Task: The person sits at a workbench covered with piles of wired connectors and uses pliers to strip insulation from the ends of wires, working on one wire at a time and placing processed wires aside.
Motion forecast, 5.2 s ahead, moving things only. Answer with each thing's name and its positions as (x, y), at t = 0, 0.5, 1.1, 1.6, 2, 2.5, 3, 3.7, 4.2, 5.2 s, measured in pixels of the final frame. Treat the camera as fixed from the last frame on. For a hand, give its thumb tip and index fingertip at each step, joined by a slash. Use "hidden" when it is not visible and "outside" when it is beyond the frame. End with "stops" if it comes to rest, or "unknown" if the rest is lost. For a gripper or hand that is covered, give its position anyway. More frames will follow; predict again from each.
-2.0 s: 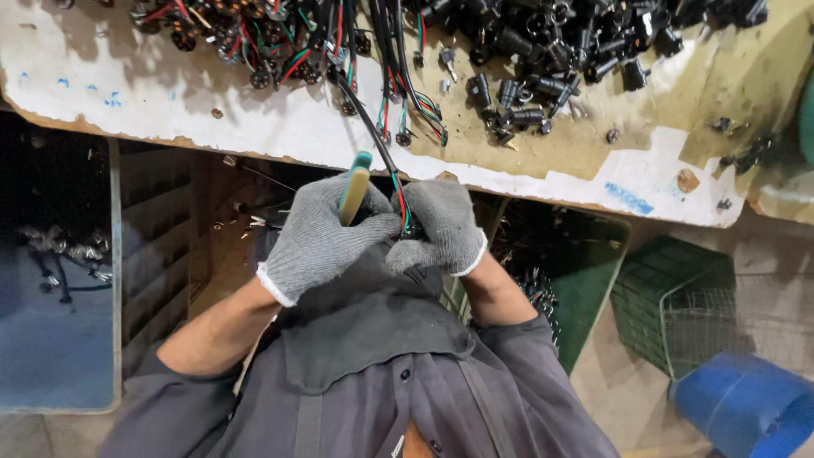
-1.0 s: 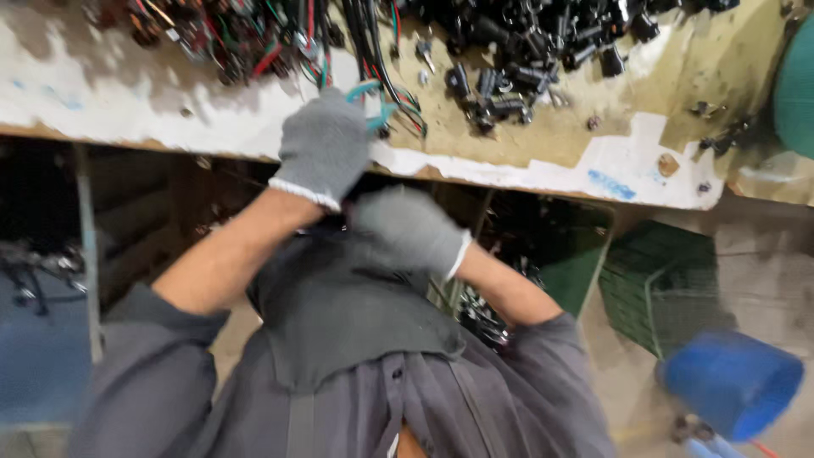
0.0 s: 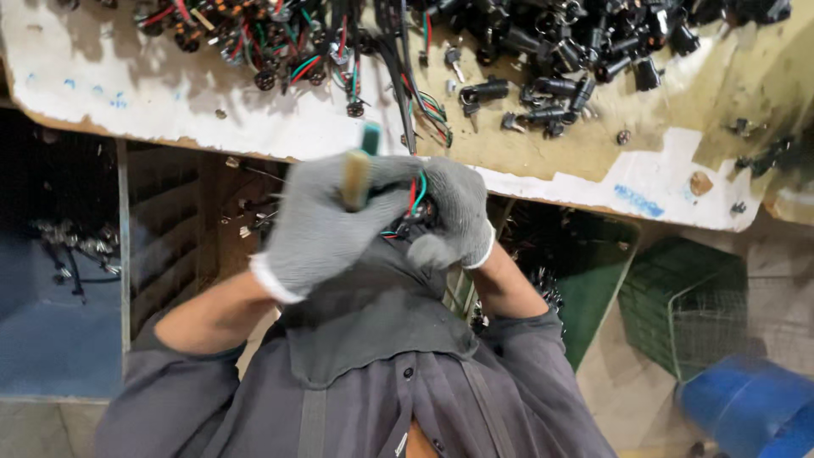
teal-handled pliers: (360, 172) (368, 201) (445, 210) (342, 132) (350, 141) (317, 127) (325, 135) (357, 109) (362, 171) (128, 178)
black cable with red and green leads: (410, 137) (392, 142) (277, 198) (358, 232) (358, 232) hidden hidden hidden hidden hidden
black cable with red and green leads: hidden hidden hidden hidden hidden hidden hidden (399, 56) (433, 141) (325, 192)
black key switch barrel: (487, 92) (487, 92) (487, 92) (486, 94) (537, 161) (422, 178) (451, 79) (438, 176) (429, 208) hidden
left hand: (406, 198)/(412, 165) (398, 216)/(410, 186) (471, 240)/(484, 227) (358, 138)/(354, 121) (353, 154)/(359, 134) (328, 135)/(321, 117) (350, 145)/(345, 122) (358, 128)/(357, 112) (408, 200)/(418, 171) (128, 102)/(233, 151)
right hand: (408, 254)/(416, 178) (383, 254)/(391, 194) (373, 279)/(379, 255) (483, 83)/(482, 72) (487, 156)/(516, 141) (397, 170)/(412, 161) (413, 80)/(449, 55) (411, 173)/(429, 155) (396, 212)/(413, 197) (390, 251)/(405, 237)

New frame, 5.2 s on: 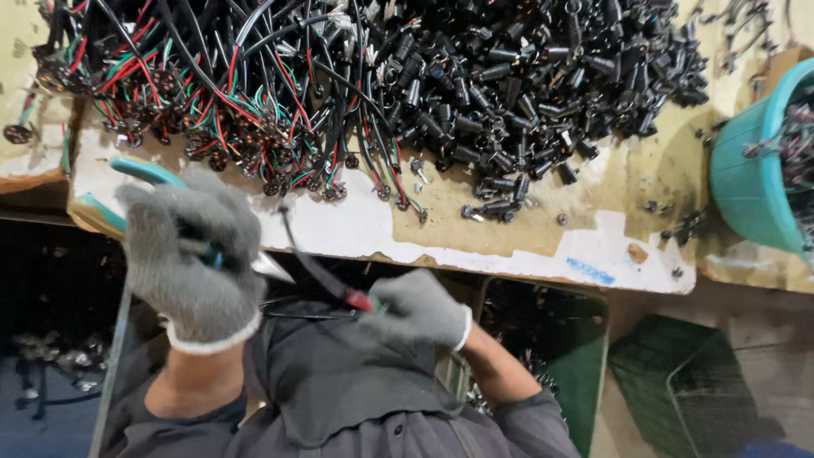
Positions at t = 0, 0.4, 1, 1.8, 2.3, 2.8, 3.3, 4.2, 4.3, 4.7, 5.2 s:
teal-handled pliers: (191, 242) (340, 447) (340, 283) (443, 298) (354, 225) (357, 234) (327, 214) (353, 224) (337, 217) (356, 252) (357, 292)
black cable with red and green leads: (315, 270) (291, 280) (333, 234) (292, 270) (350, 307) (350, 307) (350, 307) hidden hidden hidden hidden
black cable with red and green leads: hidden hidden hidden hidden (390, 183) (384, 175) (378, 172) (378, 172) (378, 172) (394, 218) (265, 277)
black key switch barrel: hidden hidden hidden (502, 212) (502, 214) (501, 220) (459, 264) (403, 288) (405, 287) (373, 299) hidden
left hand: (203, 196)/(258, 228) (386, 425)/(375, 407) (423, 356)/(403, 336) (470, 334)/(465, 320) (378, 246)/(367, 229) (351, 245)/(355, 230) (355, 221)/(351, 203) (344, 237)/(360, 216) (353, 231)/(358, 214) (386, 273)/(392, 246) (403, 309)/(396, 288)
right hand: (368, 324)/(382, 312) (360, 346)/(350, 323) (373, 319)/(377, 293) (366, 353)/(361, 321) (497, 216)/(501, 196) (467, 241)/(491, 211) (441, 269)/(443, 267) (387, 280)/(400, 273) (392, 277)/(407, 267) (376, 296)/(377, 256) (355, 312)/(362, 286)

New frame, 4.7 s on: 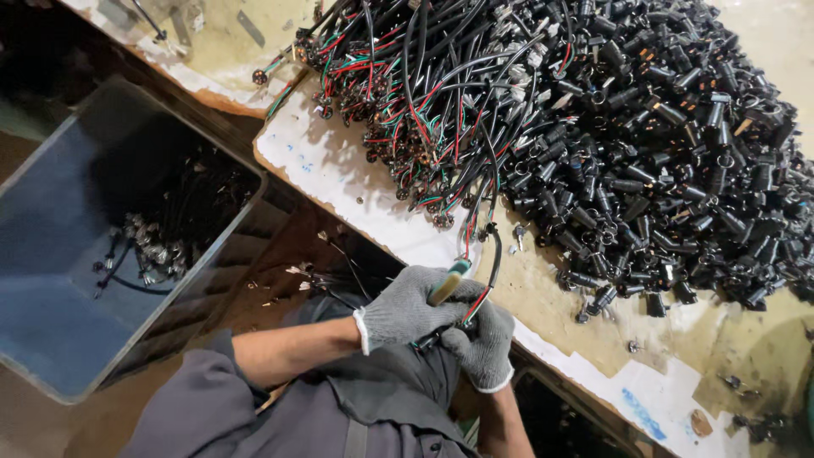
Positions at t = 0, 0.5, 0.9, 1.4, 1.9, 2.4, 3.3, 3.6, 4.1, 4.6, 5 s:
teal-handled pliers: (449, 282) (440, 316) (478, 250) (436, 256) (446, 240) (465, 275) (484, 228) (447, 256) (446, 246) (457, 273) (392, 311)
black cable with red and green leads: (493, 270) (363, 267) hidden hidden hidden hidden hidden hidden hidden hidden hidden
black cable with red and green leads: hidden hidden hidden hidden (481, 199) (480, 232) (408, 313) hidden hidden hidden hidden
black cable with red and green leads: hidden hidden hidden hidden hidden hidden hidden (475, 211) (476, 204) (500, 253) (447, 275)
black key switch barrel: hidden hidden hidden hidden (541, 276) (484, 307) (441, 346) (441, 346) (441, 346) hidden hidden
black key switch barrel: hidden hidden hidden hidden hidden hidden hidden hidden (580, 281) (475, 315) hidden
left hand: (468, 313)/(482, 292) (476, 350)/(475, 329) (495, 263)/(484, 249) (448, 264)/(449, 258) (446, 266)/(458, 243) (481, 298)/(489, 284) (491, 249)/(475, 233) (452, 267)/(452, 258) (452, 258)/(454, 246) (474, 300)/(480, 286) (427, 392)/(438, 379)
right hand: (442, 330)/(457, 296) (417, 335)/(433, 315) (415, 357)/(426, 339) (550, 208)/(552, 200) (521, 257)/(531, 260) (459, 307)/(465, 292) (476, 290)/(494, 273) (547, 235)/(546, 223) (569, 255)/(583, 252) (449, 324)/(464, 285) (416, 339)/(428, 333)

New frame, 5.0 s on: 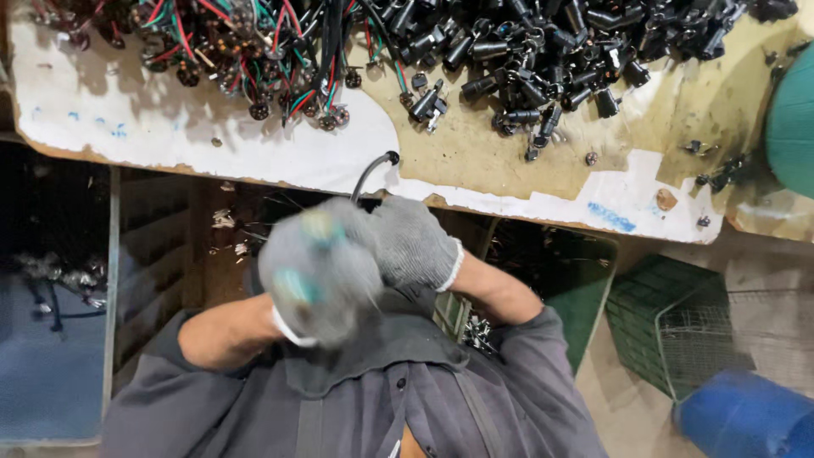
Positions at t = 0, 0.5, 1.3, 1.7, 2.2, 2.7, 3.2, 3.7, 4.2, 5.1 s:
teal-handled pliers: (309, 258) (411, 84) (336, 138) (322, 139) (354, 199) (225, 218) (320, 164) (329, 154) (338, 154) (329, 266)
black cable with red and green leads: (364, 178) (324, 249) hidden hidden hidden hidden hidden hidden hidden hidden
black cable with red and green leads: hidden hidden (339, 59) (358, 95) (407, 179) (407, 189) (325, 265) hidden hidden hidden
black cable with red and green leads: hidden hidden hidden hidden (387, 105) (387, 105) (374, 90) (382, 106) (380, 101) (375, 179)
black key switch barrel: hidden hidden (456, 159) (418, 200) (398, 228) (398, 246) (360, 227) (393, 246) (393, 246) hidden
left hand: (384, 322)/(391, 304) (442, 102)/(416, 84) (359, 164)/(335, 131) (352, 154)/(353, 122) (379, 223)/(385, 189) (286, 227)/(271, 199) (352, 181)/(344, 158) (328, 172)/(344, 154) (328, 171)/(350, 154) (391, 324)/(402, 312)
right hand: (364, 258)/(375, 246) (401, 213)/(395, 193) (422, 150)/(437, 145) (388, 195)/(409, 185) (365, 242)/(370, 201) (354, 264)/(380, 237) (350, 273)/(355, 264) (474, 81)/(468, 70) (400, 192)/(418, 184) (368, 268)/(371, 247)

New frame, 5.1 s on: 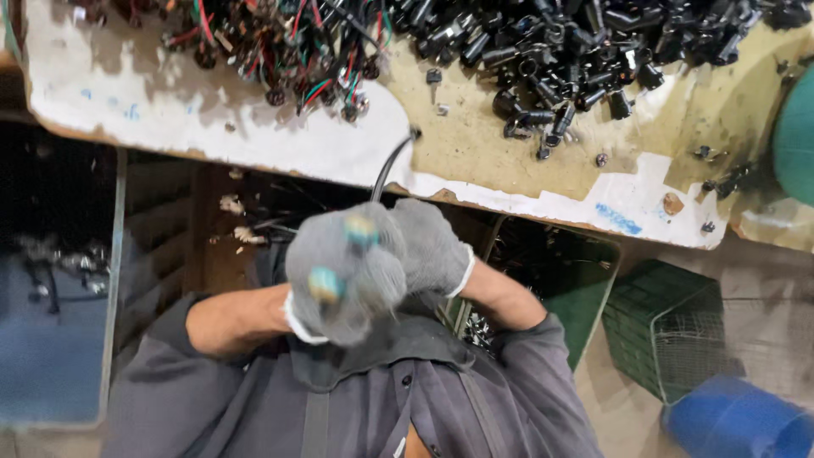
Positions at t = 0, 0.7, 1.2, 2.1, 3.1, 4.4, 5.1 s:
teal-handled pliers: (341, 258) (342, 155) (347, 136) (393, 341) (315, 114) (412, 339) (318, 135)
black cable with red and green leads: hidden (361, 89) (368, 77) (342, 186) hidden hidden hidden
black cable with red and green leads: hidden hidden hidden hidden (340, 48) (323, 208) hidden
black key switch barrel: hidden hidden hidden (449, 128) (463, 138) hidden hidden
left hand: (402, 319)/(413, 307) (354, 162)/(360, 147) (371, 151)/(370, 121) (424, 353)/(436, 328) (334, 149)/(313, 120) (431, 341)/(442, 328) (350, 142)/(340, 134)
right hand: (376, 262)/(380, 241) (492, 102)/(510, 84) (421, 148)/(442, 137) (371, 251)/(381, 245) (456, 146)/(473, 124) (366, 257)/(372, 244) (407, 46)/(393, 26)

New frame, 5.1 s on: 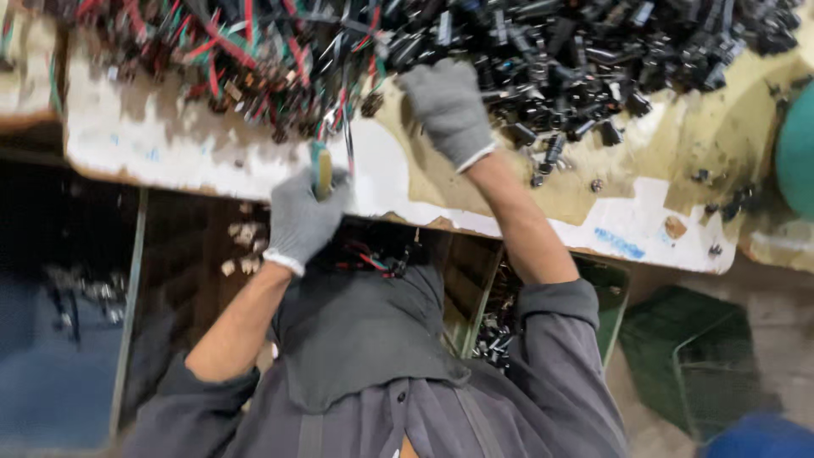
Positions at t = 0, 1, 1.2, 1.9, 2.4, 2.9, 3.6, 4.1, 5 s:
teal-handled pliers: (320, 169) (357, 201) (361, 202) (339, 94) (350, 179) (314, 174) (368, 227) (362, 160) (344, 257)
black cable with red and green leads: (347, 127) (402, 168) (405, 162) (317, 277) hidden hidden hidden hidden hidden
black cable with red and green leads: hidden hidden hidden hidden (353, 121) (368, 133) (402, 173) (318, 270) hidden
black cable with red and green leads: hidden hidden hidden hidden hidden hidden hidden (401, 122) (384, 186)
black key switch barrel: hidden hidden (447, 97) (447, 97) (467, 102) (426, 223) (413, 260) hidden hidden
left hand: (351, 175)/(342, 167) (387, 234)/(388, 226) (405, 237)/(400, 227) (345, 105)/(336, 79) (364, 173)/(357, 169) (361, 201)/(363, 176) (388, 245)/(381, 237) (357, 169)/(353, 165) (392, 334)/(392, 302)
right hand: (402, 86)/(389, 69) (386, 271)/(410, 224) (386, 273)/(395, 229) (381, 294)/(379, 270) (445, 92)/(464, 67) (391, 224)/(418, 208) (391, 293)/(389, 236) (400, 223)/(434, 218) (370, 291)/(374, 237)

